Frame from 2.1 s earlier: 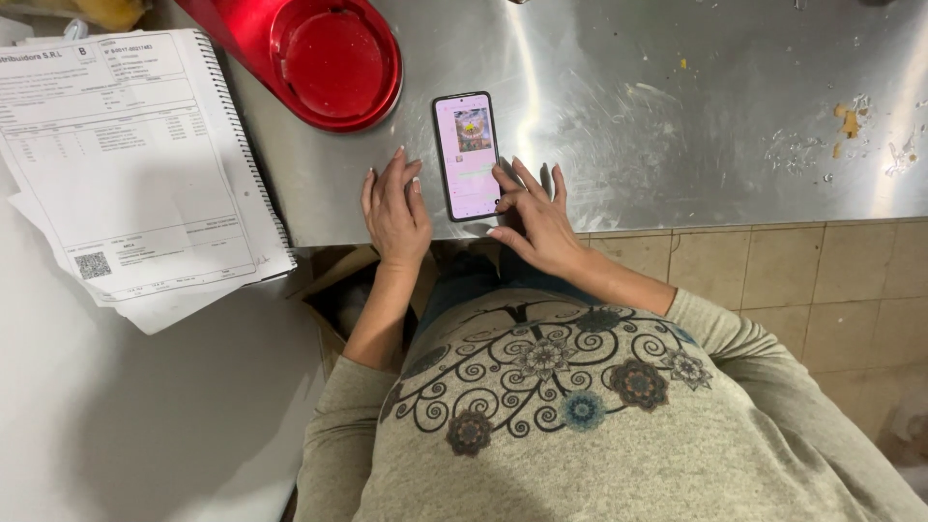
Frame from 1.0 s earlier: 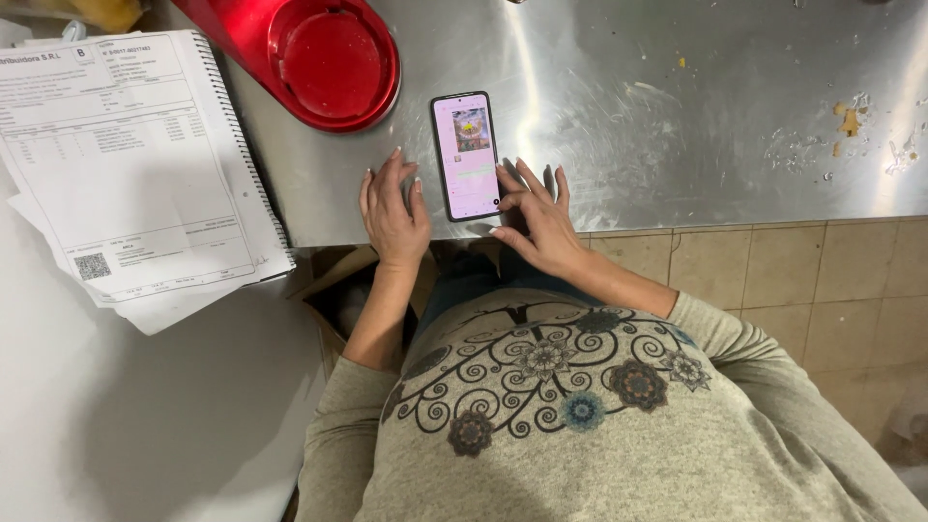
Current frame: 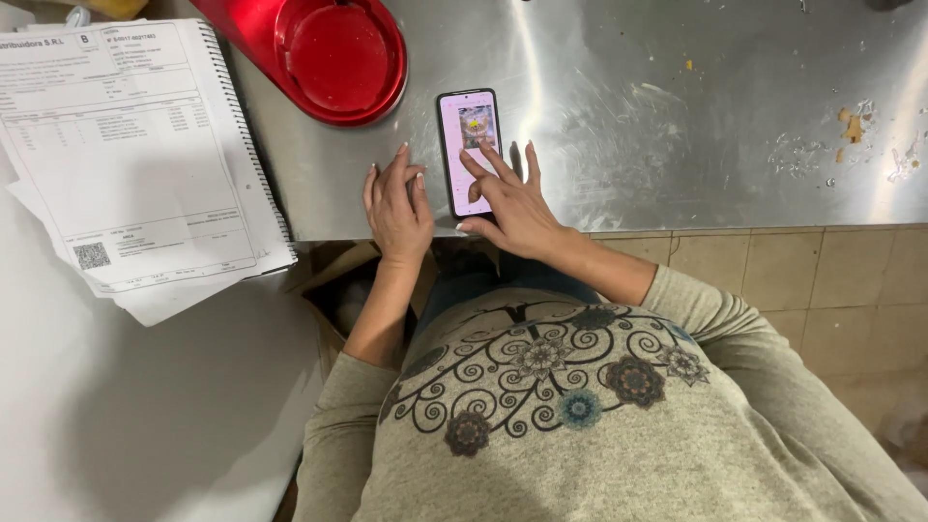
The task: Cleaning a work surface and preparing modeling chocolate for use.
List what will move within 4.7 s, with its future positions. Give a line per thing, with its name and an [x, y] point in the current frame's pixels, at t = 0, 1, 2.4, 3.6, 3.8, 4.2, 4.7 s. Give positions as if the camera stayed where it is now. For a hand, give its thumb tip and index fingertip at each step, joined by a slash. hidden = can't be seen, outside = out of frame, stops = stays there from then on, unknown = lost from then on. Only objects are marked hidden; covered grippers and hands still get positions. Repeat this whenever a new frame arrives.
right hand: [460, 230]/[480, 200] [495, 240]/[514, 222] [501, 260]/[503, 249] [492, 242]/[496, 226] [484, 230]/[497, 214] [467, 182]/[492, 162] [490, 201]/[511, 186]

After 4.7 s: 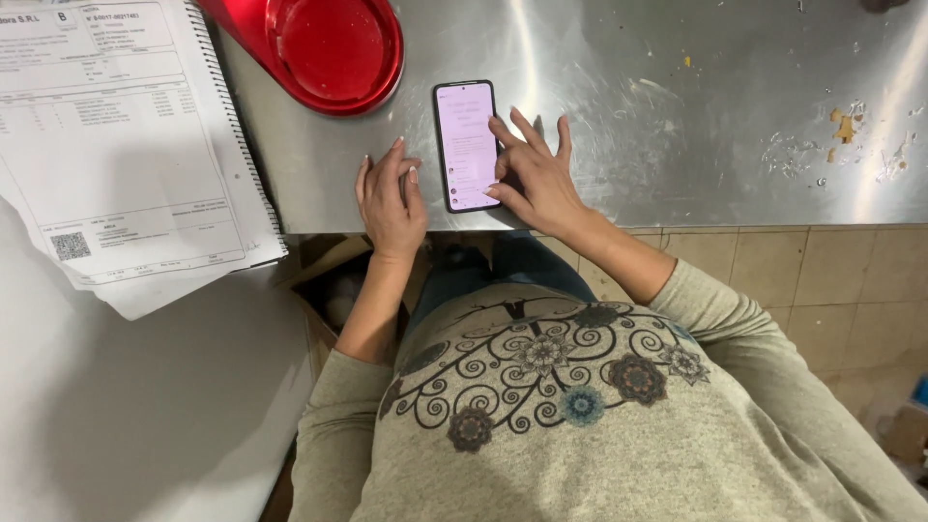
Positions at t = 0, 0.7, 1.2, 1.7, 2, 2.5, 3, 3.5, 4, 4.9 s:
left hand: [411, 171]/[397, 139] [432, 204]/[420, 173] [440, 203]/[429, 168] [424, 198]/[405, 163] [404, 171]/[384, 137] [406, 170]/[389, 137] [408, 172]/[390, 140] stops
right hand: [484, 193]/[505, 178] [472, 233]/[492, 206] [478, 238]/[498, 214] [489, 236]/[508, 215] [458, 192]/[483, 163] [480, 193]/[491, 159] [509, 185]/[508, 180] [487, 232]/[493, 180] [491, 234]/[496, 185] [488, 231]/[500, 199]

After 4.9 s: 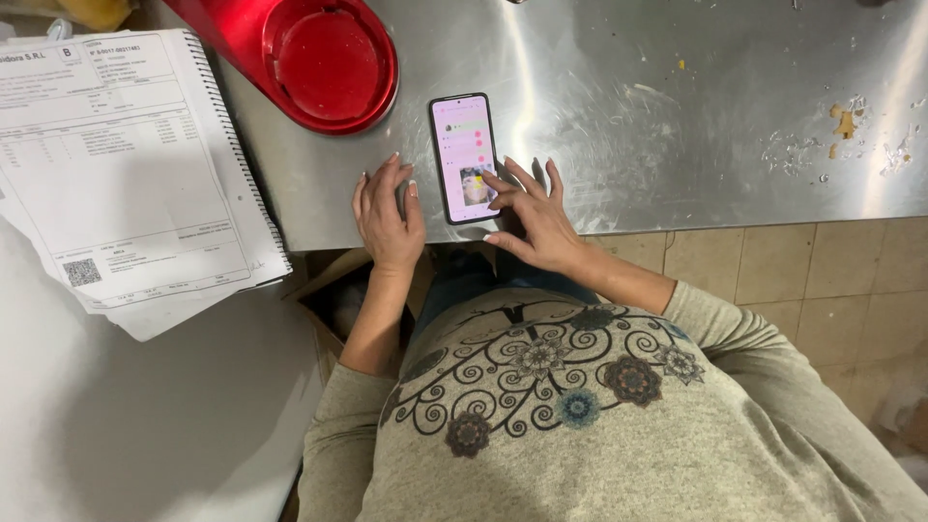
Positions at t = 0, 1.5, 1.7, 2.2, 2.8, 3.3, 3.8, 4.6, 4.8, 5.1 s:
right hand: [487, 241]/[499, 209] [488, 243]/[497, 207] [490, 246]/[499, 209] [482, 234]/[492, 197] [490, 227]/[500, 194] [491, 227]/[502, 169] [482, 226]/[499, 154] stops

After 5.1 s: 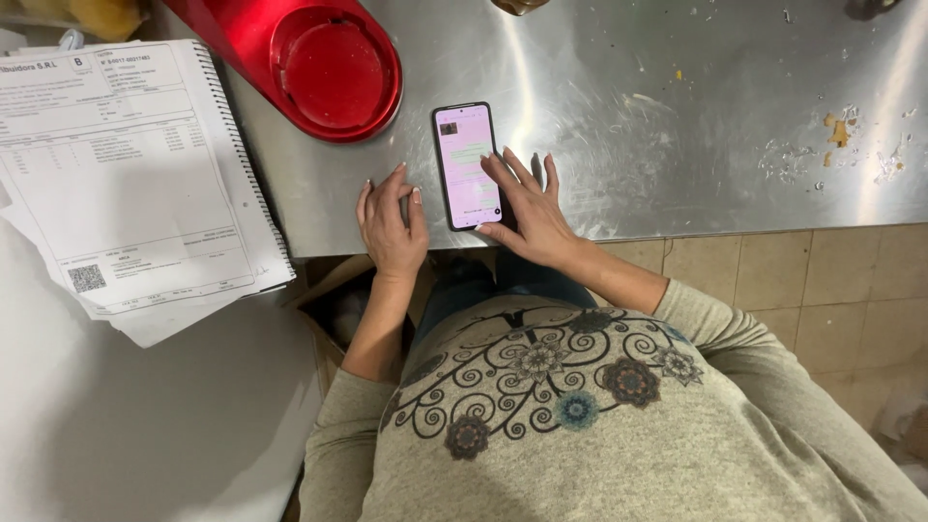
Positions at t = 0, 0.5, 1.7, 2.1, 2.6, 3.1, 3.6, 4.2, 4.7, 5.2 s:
right hand: [479, 229]/[496, 157] [480, 230]/[497, 158] [493, 260]/[504, 189] [494, 261]/[505, 192] [478, 232]/[488, 162] [491, 257]/[500, 189] [478, 233]/[489, 164] [482, 241]/[492, 172] [482, 252]/[490, 184] [481, 254]/[489, 186]

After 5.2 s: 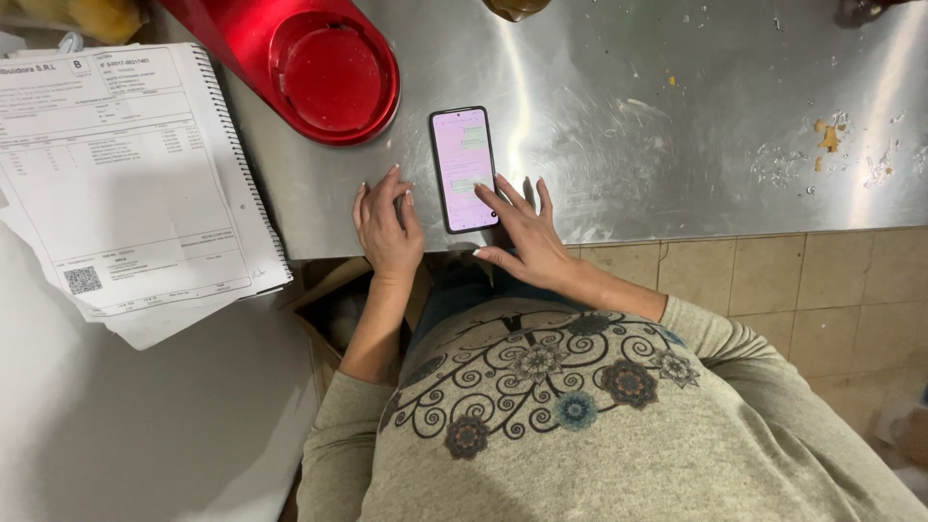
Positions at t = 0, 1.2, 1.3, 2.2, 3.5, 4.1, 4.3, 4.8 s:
right hand: [476, 255]/[485, 188] [479, 243]/[489, 176] [479, 242]/[490, 175] [482, 232]/[496, 165] stops

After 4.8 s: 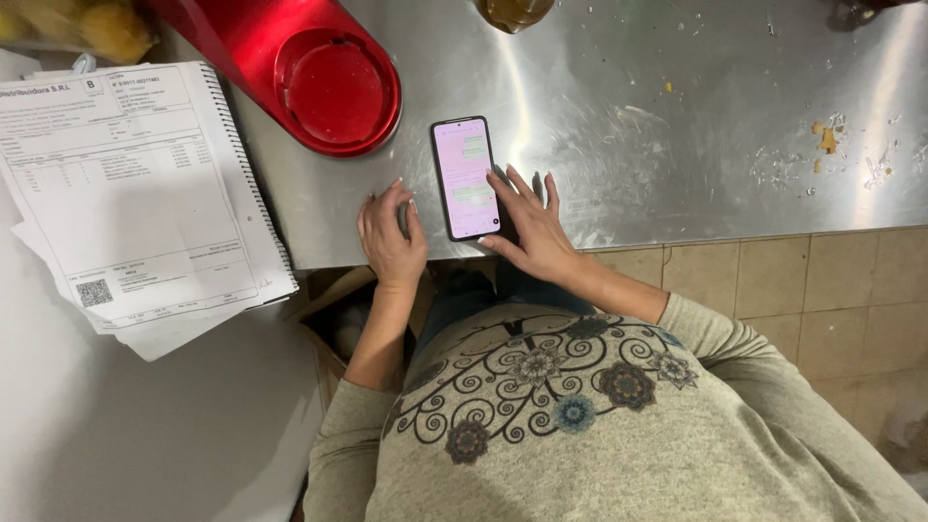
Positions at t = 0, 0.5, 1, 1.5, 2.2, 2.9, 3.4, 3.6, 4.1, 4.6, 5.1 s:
left hand: [410, 206]/[397, 181] [407, 204]/[394, 180] [417, 204]/[399, 179] [408, 208]/[394, 192] [442, 201]/[432, 177] [444, 207]/[423, 181] [457, 202]/[432, 175] [468, 194]/[441, 167] [478, 185]/[454, 157] [476, 240]/[459, 252] [449, 237]/[410, 247]
right hand: [481, 243]/[495, 175] [482, 245]/[496, 178] [484, 249]/[495, 182] [517, 239]/[542, 171] [655, 158]/[706, 114] [746, 15]/outside outside outside [724, 155]/[781, 130] [630, 216]/[625, 209] [606, 197]/[599, 209]

